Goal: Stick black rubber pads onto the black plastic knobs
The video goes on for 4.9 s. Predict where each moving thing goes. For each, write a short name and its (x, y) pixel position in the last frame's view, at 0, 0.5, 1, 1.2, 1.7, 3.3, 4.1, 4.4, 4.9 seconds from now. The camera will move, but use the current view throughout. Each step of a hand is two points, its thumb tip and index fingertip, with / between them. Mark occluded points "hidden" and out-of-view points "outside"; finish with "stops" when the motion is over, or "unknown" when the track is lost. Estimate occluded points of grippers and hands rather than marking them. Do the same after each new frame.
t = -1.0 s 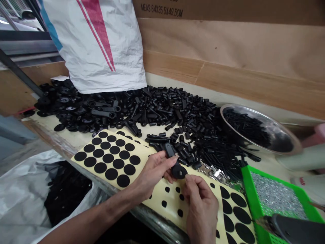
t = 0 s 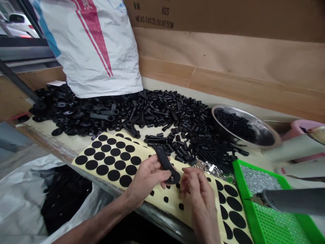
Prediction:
black plastic lever knob: hidden hidden hidden hidden hidden (181, 149) (161, 158) stops
black rubber ring pad: (136, 161) (136, 161) (136, 161) (134, 162) (133, 166) hidden (175, 169) (170, 170) (170, 169)
left hand: (173, 171)/(173, 161) (57, 184)/(64, 174) (125, 170)/(132, 165) (126, 171)/(133, 164) (125, 163)/(127, 162) (181, 135)/(180, 141) (163, 155)/(164, 160) (166, 154)/(165, 159) (168, 153)/(165, 161)
right hand: (186, 171)/(183, 171) (150, 175)/(147, 172) (138, 163)/(139, 162) (135, 164)/(138, 164) (134, 165)/(135, 170) (183, 169)/(203, 162) (183, 173)/(182, 182) (176, 173)/(176, 182) (176, 171)/(176, 181)

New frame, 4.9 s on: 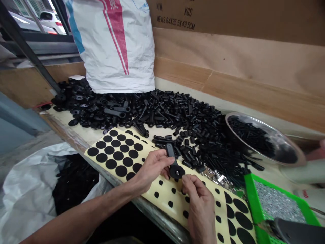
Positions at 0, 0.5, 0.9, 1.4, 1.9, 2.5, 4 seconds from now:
black plastic lever knob: (173, 161) (174, 160) (175, 160) (174, 160) (173, 160) (170, 162) (141, 176)
black rubber ring pad: (178, 172) (178, 172) (180, 172) (179, 172) (178, 172) (176, 171) (143, 189)
left hand: (178, 157)/(174, 164) (180, 157)/(176, 164) (181, 157)/(176, 163) (180, 157)/(176, 162) (176, 158)/(177, 162) (174, 170)/(172, 163) (150, 174)/(152, 171)
right hand: (185, 176)/(184, 186) (185, 175)/(185, 185) (187, 175)/(186, 186) (186, 174)/(185, 185) (183, 175)/(183, 185) (178, 174)/(179, 177) (152, 185)/(149, 189)

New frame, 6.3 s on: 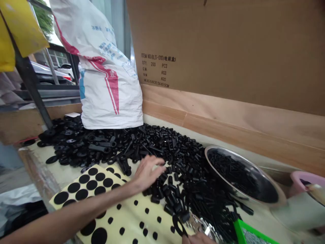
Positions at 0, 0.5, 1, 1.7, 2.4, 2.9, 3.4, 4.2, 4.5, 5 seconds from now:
black plastic lever knob: hidden hidden (162, 210) (140, 215) (141, 213) (142, 211) (144, 209) (144, 209) (144, 208) (138, 209)
black rubber ring pad: hidden hidden (183, 190) (155, 232) (149, 231) (151, 228) (152, 227) (153, 226) (152, 226) (146, 224)
left hand: (163, 167)/(165, 164) (153, 156)/(153, 164) (153, 200)/(159, 191) (141, 210)/(147, 218) (142, 209)/(150, 214) (143, 207)/(148, 217) (145, 205)/(151, 212) (145, 204)/(149, 210) (148, 220)/(151, 208) (142, 224)/(145, 209)

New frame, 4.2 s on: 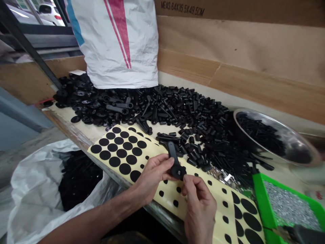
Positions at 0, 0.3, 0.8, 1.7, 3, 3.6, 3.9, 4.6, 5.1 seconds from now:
black plastic lever knob: hidden hidden hidden hidden (130, 148) (125, 197) (122, 197) (116, 198) (124, 167)
black rubber ring pad: (135, 176) (135, 176) (135, 176) (135, 176) (135, 176) (131, 178) (131, 179) (130, 182) (142, 184)
left hand: (176, 157)/(179, 162) (181, 169)/(181, 160) (176, 172)/(176, 161) (93, 142)/(97, 136) (138, 156)/(137, 151) (113, 192)/(131, 183) (114, 192)/(131, 179) (107, 193)/(122, 185) (135, 178)/(134, 174)
right hand: (186, 176)/(185, 184) (187, 175)/(184, 182) (185, 175)/(189, 168) (183, 154)/(180, 150) (141, 181)/(138, 178) (137, 183)/(134, 187) (136, 183)/(132, 188) (136, 188)/(130, 192) (150, 182)/(148, 179)

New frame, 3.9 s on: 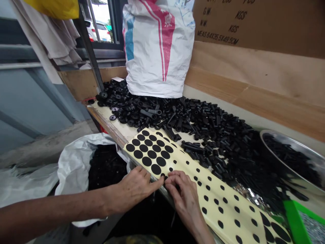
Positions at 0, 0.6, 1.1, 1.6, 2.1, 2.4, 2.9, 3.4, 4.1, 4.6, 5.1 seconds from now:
black plastic lever knob: (159, 192) (155, 191) (166, 164) (182, 169) (203, 175) (208, 169) (204, 166) (206, 168) (207, 167) (206, 167) (204, 167)
black rubber ring pad: (164, 178) (164, 179) (182, 182) (202, 183) (217, 170) (227, 170) (220, 182) (212, 181) stops
left hand: (147, 187)/(163, 178) (146, 185)/(159, 181) (177, 176)/(176, 172) (198, 173)/(193, 169) (205, 157)/(208, 167) (213, 170)/(212, 174) (208, 167)/(211, 167) (209, 168)/(211, 168) (210, 168)/(213, 170) (212, 173)/(213, 168) (212, 179)/(209, 170)
right hand: (170, 182)/(166, 186) (171, 187)/(165, 188) (193, 182)/(186, 179) (211, 186)/(209, 193) (214, 184)/(223, 179) (222, 184)/(228, 180) (230, 187)/(227, 199) (221, 185)/(217, 194) (220, 184)/(216, 191) (217, 182)/(214, 189) (216, 182)/(214, 186)

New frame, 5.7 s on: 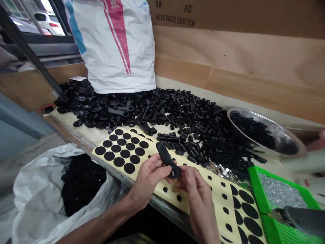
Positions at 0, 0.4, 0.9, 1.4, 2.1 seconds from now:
black plastic lever knob: (168, 160) (96, 156) hidden hidden hidden
left hand: (172, 166)/(174, 159) (102, 168)/(104, 159) (131, 171)/(133, 168) (141, 153)/(144, 148) (140, 145)/(143, 147)
right hand: (185, 169)/(178, 170) (154, 174)/(151, 172) (142, 168)/(143, 163) (148, 145)/(148, 147) (148, 145)/(148, 149)

